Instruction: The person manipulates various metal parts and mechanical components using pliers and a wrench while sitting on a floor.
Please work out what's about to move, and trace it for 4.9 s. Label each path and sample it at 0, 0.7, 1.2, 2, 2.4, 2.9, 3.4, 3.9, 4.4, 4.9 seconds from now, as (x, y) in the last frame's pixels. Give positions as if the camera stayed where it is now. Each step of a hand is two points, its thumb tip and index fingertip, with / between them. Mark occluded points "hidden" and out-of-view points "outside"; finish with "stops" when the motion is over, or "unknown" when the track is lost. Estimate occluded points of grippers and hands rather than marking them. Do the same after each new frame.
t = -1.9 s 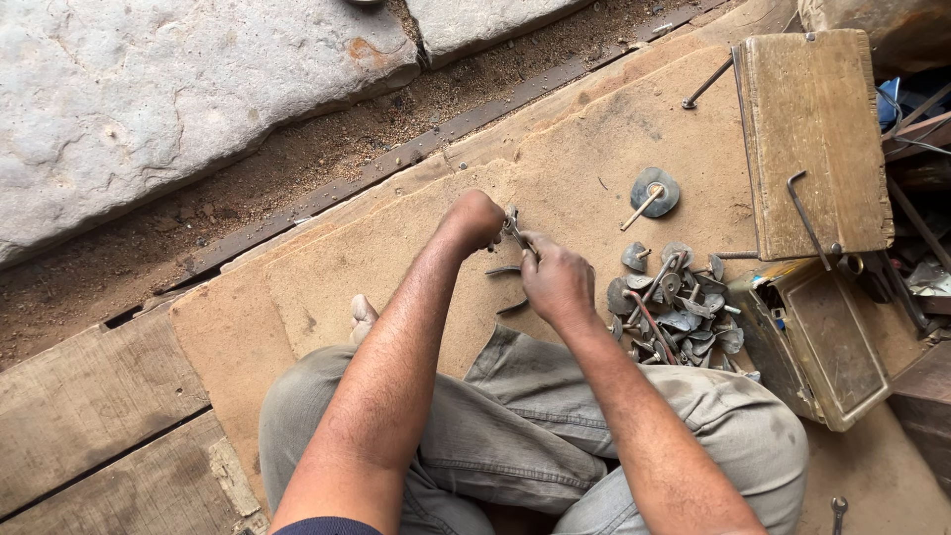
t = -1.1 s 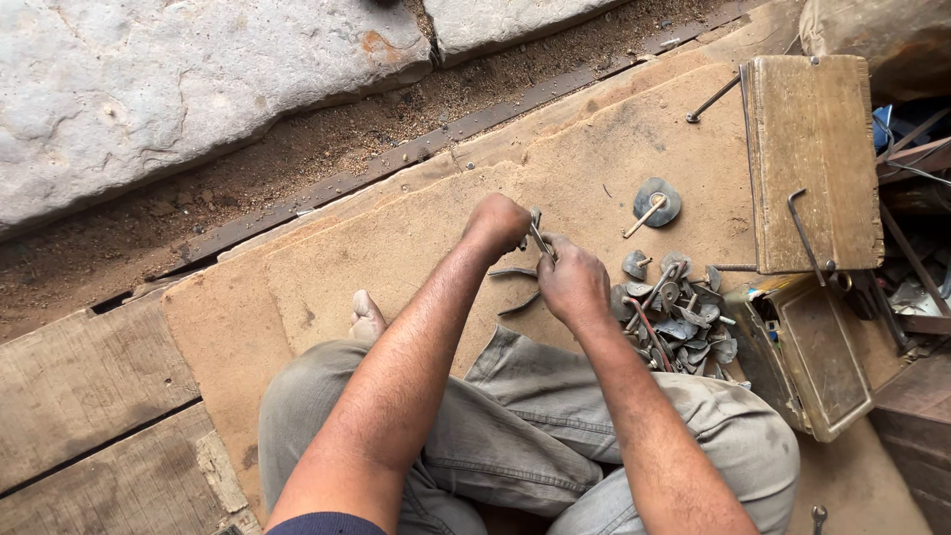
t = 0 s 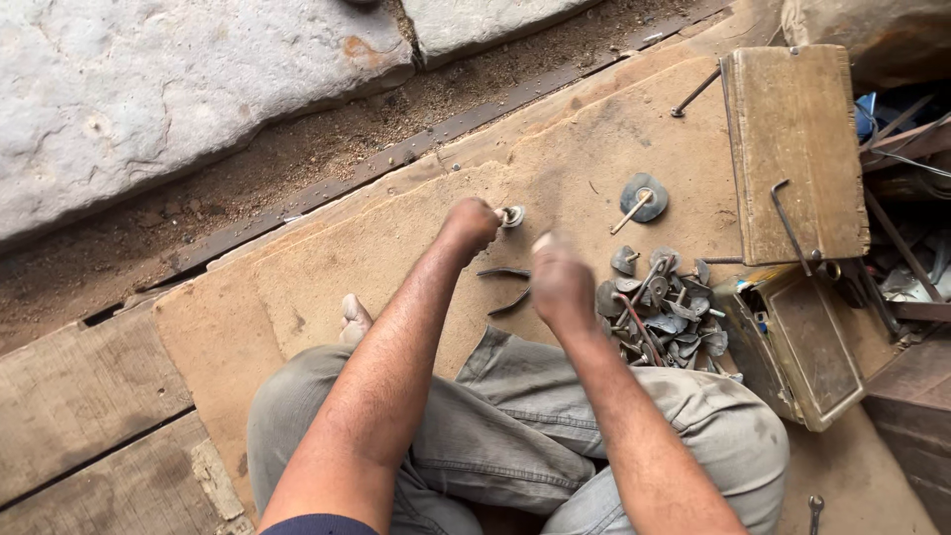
open-ended steel wrench: (547, 223) (558, 215) (580, 189) (584, 203) (539, 238) (586, 186) (536, 231) (582, 197) (540, 235) (566, 217)
left hand: (495, 220)/(496, 232) (505, 215)/(502, 224) (506, 230)/(508, 230) (510, 221)/(509, 229) (509, 220)/(505, 234) (508, 221)/(505, 236) (513, 215)/(517, 227) (502, 225)/(508, 246) (508, 221)/(511, 236) (503, 224)/(508, 245)
right hand: (551, 236)/(552, 225) (541, 237)/(544, 239) (550, 233)/(552, 239) (567, 239)/(571, 239) (544, 241)/(549, 249) (559, 234)/(563, 223) (536, 242)/(544, 239) (554, 241)/(557, 231) (541, 247)/(549, 257) (539, 245)/(548, 248)

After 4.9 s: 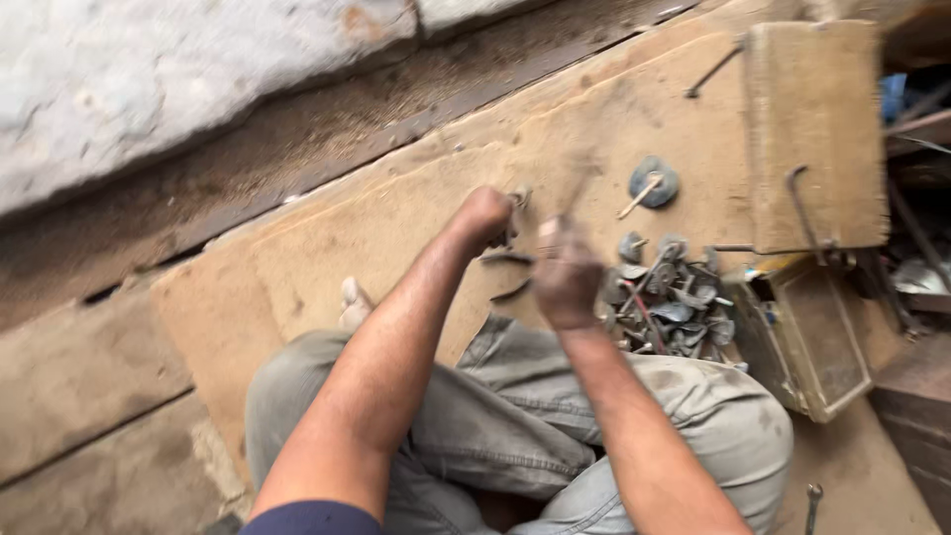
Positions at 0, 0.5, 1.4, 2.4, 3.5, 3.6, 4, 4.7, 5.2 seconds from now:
open-ended steel wrench: (571, 201) (549, 180) (545, 218) (533, 225) (558, 208) (528, 229) (536, 196) (587, 194) (536, 210)
hook bolt with round washer: (514, 204) (513, 187) (505, 192) (500, 199) (498, 198) (494, 196) (493, 196) (501, 192) (496, 187)
left hand: (506, 206)/(510, 228) (507, 199)/(510, 214) (485, 189)/(497, 191) (476, 185)/(487, 186) (475, 194)/(484, 196) (476, 190)/(487, 192) (471, 185)/(482, 185) (475, 189)/(486, 192) (475, 177)/(488, 181)
right hand: (542, 229)/(551, 233) (543, 224)/(550, 232) (557, 233)/(563, 238) (542, 240)/(550, 241) (549, 238)/(553, 241) (546, 236)/(556, 244) (550, 231)/(553, 223) (569, 225)/(569, 225) (550, 231)/(558, 236)

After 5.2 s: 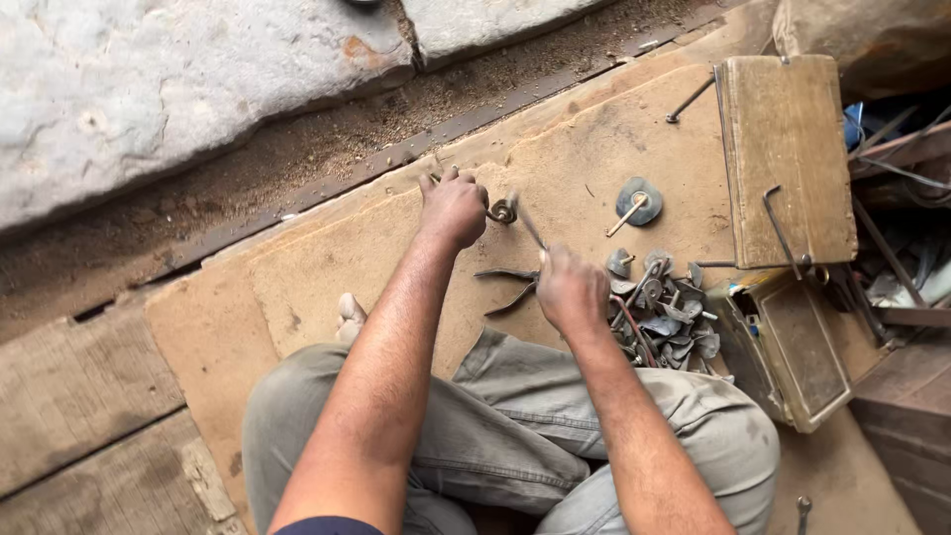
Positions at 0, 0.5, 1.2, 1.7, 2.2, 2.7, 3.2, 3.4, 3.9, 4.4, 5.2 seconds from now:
open-ended steel wrench: (532, 233) (532, 229) (537, 219) (542, 216) (564, 216) (563, 231) (597, 226) (602, 234) (605, 246) (600, 228) (557, 234)
hook bolt with round washer: (493, 213) (496, 185) (517, 182) (544, 185) (528, 195) (521, 218) (547, 221) (560, 232) (568, 250) (548, 233) (534, 219)
left hand: (473, 204)/(485, 208) (483, 189)/(480, 191) (504, 193)/(503, 199) (537, 204)/(537, 216) (514, 207)/(516, 220) (523, 220)/(501, 245) (544, 223)/(531, 254) (556, 238)/(547, 266) (569, 256)/(543, 284) (548, 237)/(529, 264) (539, 239)/(536, 212)
right hand: (546, 253)/(554, 258) (537, 252)/(528, 255) (541, 238)/(528, 246) (536, 232)/(523, 245) (569, 231)/(572, 228) (576, 227)/(591, 220) (671, 208)/(645, 218) (691, 212)/(659, 226) (683, 206)/(664, 228) (670, 200)/(638, 212) (561, 235)/(568, 258)

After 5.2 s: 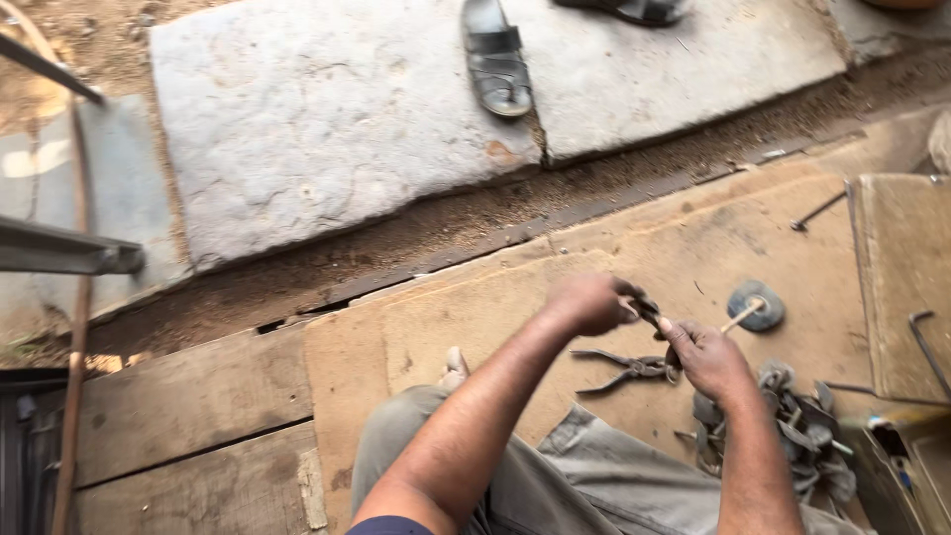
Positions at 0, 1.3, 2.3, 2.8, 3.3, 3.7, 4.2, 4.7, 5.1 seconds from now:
open-ended steel wrench: (658, 322) (658, 335) (636, 336) (637, 331) (650, 319) (657, 324) (657, 312) stops
hook bolt with round washer: (635, 303) (640, 307) (613, 321) (611, 321) (627, 310) (635, 318) (635, 302) (633, 291) (641, 294)
left hand: (637, 322)/(638, 298) (636, 318)/(644, 295) (613, 334)/(618, 318) (612, 323)/(592, 323) (626, 304)/(601, 311) (636, 309)/(604, 315) (638, 307)/(607, 314) stops
right hand: (662, 323)/(668, 349) (653, 321)/(640, 335) (630, 332)/(638, 349) (631, 325)/(647, 347) (642, 310)/(660, 332) (650, 312)/(668, 331) (656, 304)/(675, 325) (662, 317)/(664, 326) (668, 319)/(674, 327)

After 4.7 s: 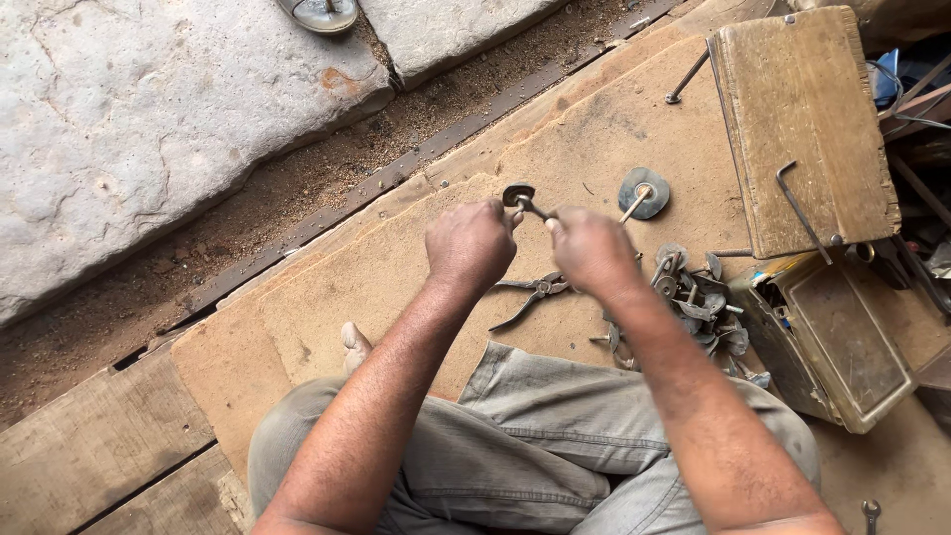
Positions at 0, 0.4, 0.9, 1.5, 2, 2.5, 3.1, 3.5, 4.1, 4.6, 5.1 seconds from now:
open-ended steel wrench: (545, 217) (552, 217) (540, 222) (566, 199) (532, 208) (533, 216) (524, 229) (524, 240) stops
hook bolt with round washer: (517, 204) (525, 205) (515, 207) (508, 180) (518, 166) (532, 181) (533, 178) (539, 182) stops
left hand: (521, 215)/(495, 234) (525, 214)/(502, 231) (514, 216)/(495, 234) (503, 187)/(492, 204) (508, 184)/(509, 169) (529, 200)/(520, 171) (523, 191)/(534, 171) (533, 200)/(539, 169) stops
right hand: (552, 225)/(557, 232) (558, 225)/(567, 231) (550, 236)/(554, 233) (572, 206)/(566, 219) (532, 214)/(531, 215) (532, 209)/(524, 210) (545, 197)/(532, 215) (552, 193)/(538, 229) stops

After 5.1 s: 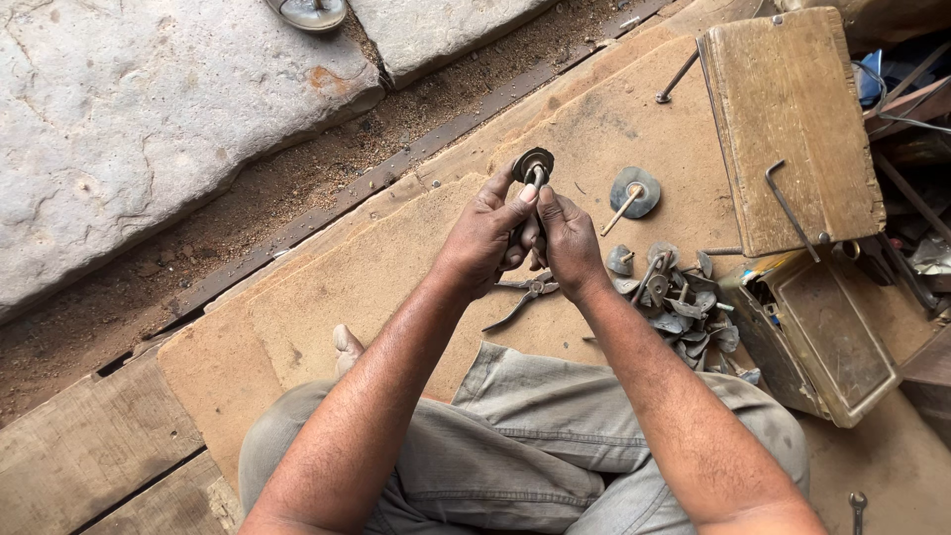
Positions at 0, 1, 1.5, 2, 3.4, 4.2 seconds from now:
open-ended steel wrench: (519, 230) (536, 224) (536, 220) (537, 222) (517, 227) (516, 218)
left hand: (532, 189)/(530, 161) (545, 192)/(540, 152) (535, 184)/(522, 152) (539, 188)/(521, 152) (519, 181)/(512, 160) (517, 178)/(513, 154)
right hand: (548, 189)/(530, 221) (556, 188)/(535, 220) (543, 200)/(526, 204) (544, 197)/(528, 199) (529, 211)/(510, 206) (526, 213)/(521, 234)

